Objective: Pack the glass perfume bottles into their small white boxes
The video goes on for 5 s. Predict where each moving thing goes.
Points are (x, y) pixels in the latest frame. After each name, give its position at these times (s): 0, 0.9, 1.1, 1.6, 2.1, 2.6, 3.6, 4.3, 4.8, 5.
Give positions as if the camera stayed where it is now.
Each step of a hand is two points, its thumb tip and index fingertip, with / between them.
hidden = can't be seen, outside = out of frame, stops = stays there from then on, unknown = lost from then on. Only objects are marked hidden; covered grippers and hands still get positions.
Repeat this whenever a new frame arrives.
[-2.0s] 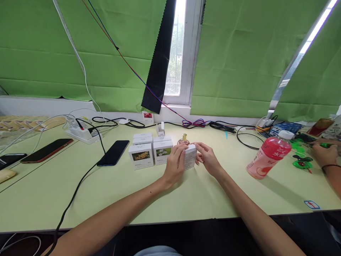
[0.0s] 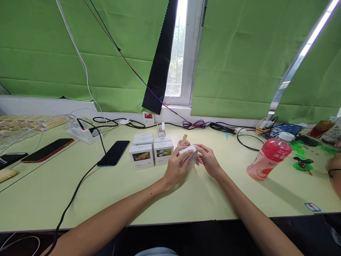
small white perfume box: (190, 156) (190, 157) (190, 157) (190, 157) (175, 159) (169, 158) (168, 158) (167, 153) (167, 149) (166, 149)
white perfume box with red picture: (161, 131) (161, 131) (161, 131) (161, 131) (161, 131) (161, 131) (164, 132) (171, 120) (182, 136) (184, 145)
left hand: (191, 157)/(195, 151) (189, 157)/(195, 154) (189, 157)/(194, 155) (187, 157)/(192, 157) (170, 160)/(176, 145) (166, 165)/(170, 141) (160, 166)/(170, 140) (162, 158)/(171, 138) (163, 151)/(169, 135) (163, 149)/(168, 134)
right hand: (195, 147)/(192, 148) (195, 147)/(194, 154) (194, 147)/(193, 155) (193, 148)/(191, 154) (180, 151)/(176, 150) (173, 149)/(173, 147) (168, 131)/(168, 133) (178, 117)/(174, 122) (191, 124)/(188, 131) (192, 133)/(190, 142)

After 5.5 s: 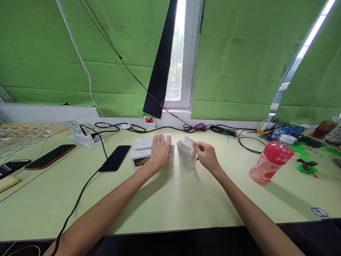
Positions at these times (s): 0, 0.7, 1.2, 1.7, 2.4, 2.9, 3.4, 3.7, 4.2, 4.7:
white perfume box with red picture: (187, 154) (188, 157) (188, 157) (187, 161) (191, 161) (194, 165) (195, 166) (197, 169) (191, 171) (187, 174)
left hand: (163, 156)/(168, 137) (187, 146)/(188, 153) (185, 162)/(186, 159) (188, 170)/(188, 164) (193, 166)/(194, 168) (192, 172)/(194, 173) (192, 174)/(200, 165) (197, 179)/(206, 164) (197, 185)/(198, 163) (191, 186)/(196, 166)
right hand: (192, 143)/(193, 152) (191, 144)/(193, 150) (191, 147)/(193, 153) (189, 149)/(189, 153) (196, 159)/(190, 152) (203, 158)/(195, 157) (204, 159)/(198, 159) (203, 160)/(197, 161) (200, 160)/(193, 161) (194, 161)/(190, 162)

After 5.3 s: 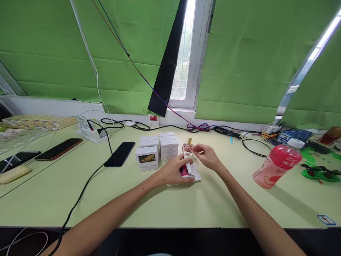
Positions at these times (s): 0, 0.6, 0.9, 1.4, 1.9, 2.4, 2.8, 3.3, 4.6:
white perfume box with red picture: (186, 169) (183, 166) stops
round glass perfume bottle with gold cap: (188, 147) (188, 146) (189, 148) (197, 153) (195, 154) (195, 155) (197, 153) hidden (190, 159)
left hand: (193, 181)/(193, 166) (190, 172)/(187, 159) (189, 171)/(186, 158) stops
right hand: (195, 153)/(193, 153) (187, 147)/(187, 136) (190, 147)/(188, 138) (198, 154)/(197, 142) (195, 155)/(196, 144) (197, 153)/(200, 145) (199, 148)/(206, 144) unknown

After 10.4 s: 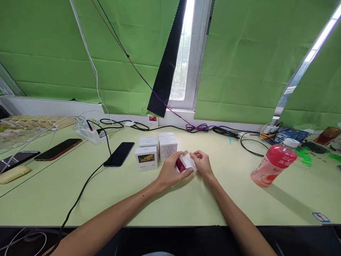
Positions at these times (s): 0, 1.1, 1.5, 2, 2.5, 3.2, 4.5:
right hand: (189, 152)/(192, 158) (196, 151)/(196, 146) (199, 148)/(196, 147) (197, 147)/(195, 147) (194, 148)/(192, 149) (191, 151)/(191, 150) (190, 152)/(191, 150)

